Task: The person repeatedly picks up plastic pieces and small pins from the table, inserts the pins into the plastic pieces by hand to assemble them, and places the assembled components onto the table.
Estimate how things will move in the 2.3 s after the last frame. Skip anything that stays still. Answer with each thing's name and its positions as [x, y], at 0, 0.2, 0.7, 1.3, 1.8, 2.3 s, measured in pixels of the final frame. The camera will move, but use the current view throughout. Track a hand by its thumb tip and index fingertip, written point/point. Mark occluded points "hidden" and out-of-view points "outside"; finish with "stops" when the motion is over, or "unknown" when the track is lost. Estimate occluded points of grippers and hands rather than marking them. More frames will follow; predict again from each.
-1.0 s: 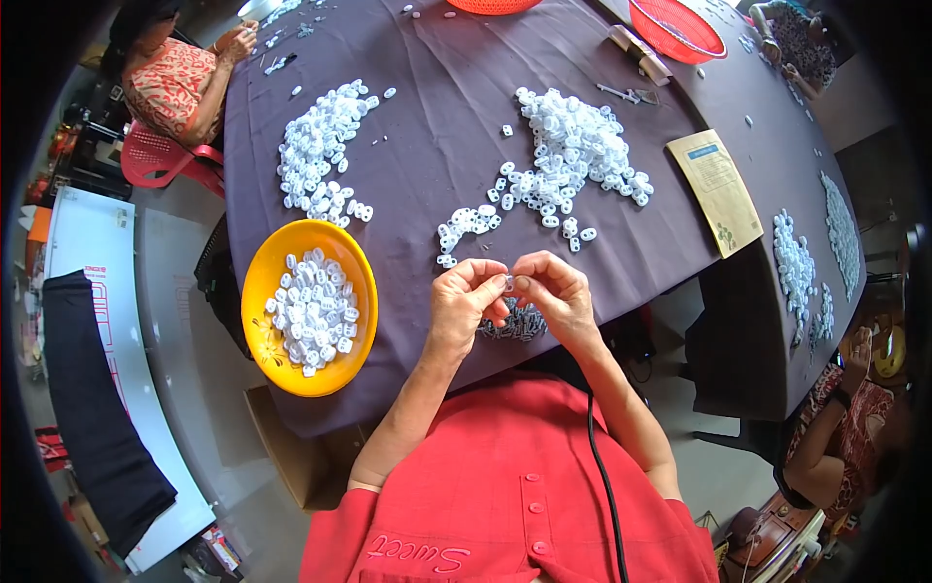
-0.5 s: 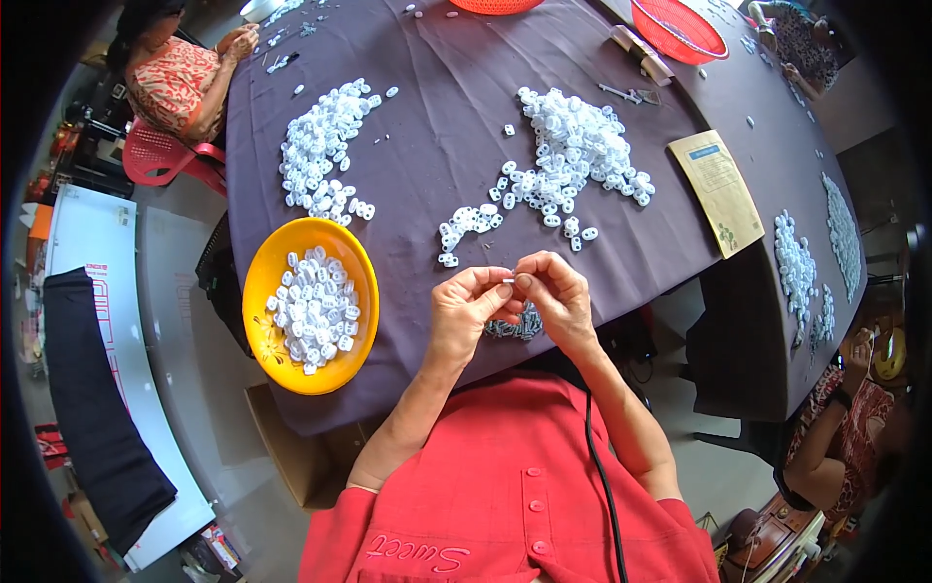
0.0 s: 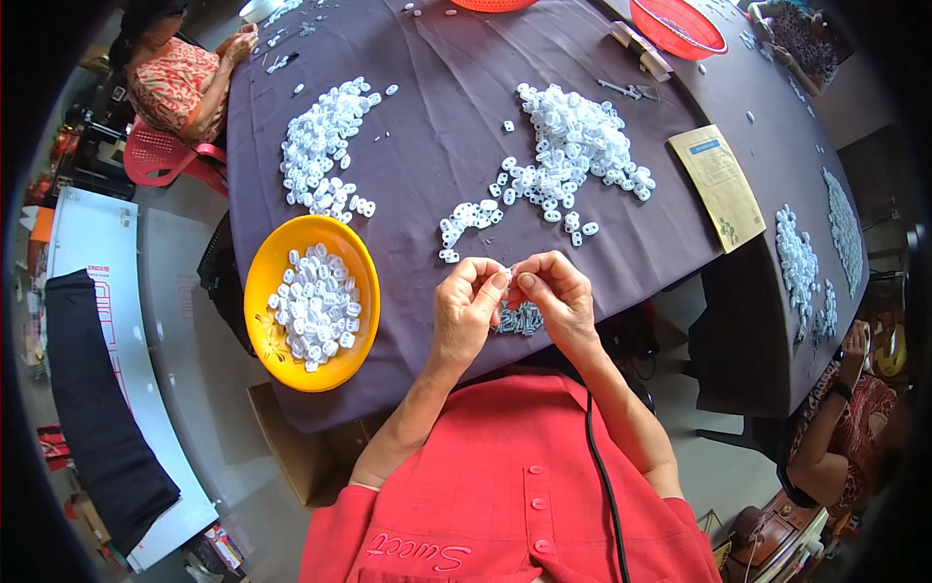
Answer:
white oval plastic piece: [508, 274] [507, 274] [511, 275] [492, 274] [449, 260] [452, 261]
handful of white plastic pieces: [550, 189] [550, 189] [550, 189] [550, 189] [549, 175] [508, 204]
left hand: [504, 272]/[505, 277] [504, 272]/[505, 277] [506, 273]/[510, 279] [490, 269]/[492, 273] [446, 263]/[447, 265] [450, 265]/[451, 266]
right hand: [524, 274]/[521, 275] [520, 277]/[520, 277] [517, 278]/[517, 278] [544, 244]/[544, 221] [524, 195]/[531, 162] [507, 221]/[497, 194]

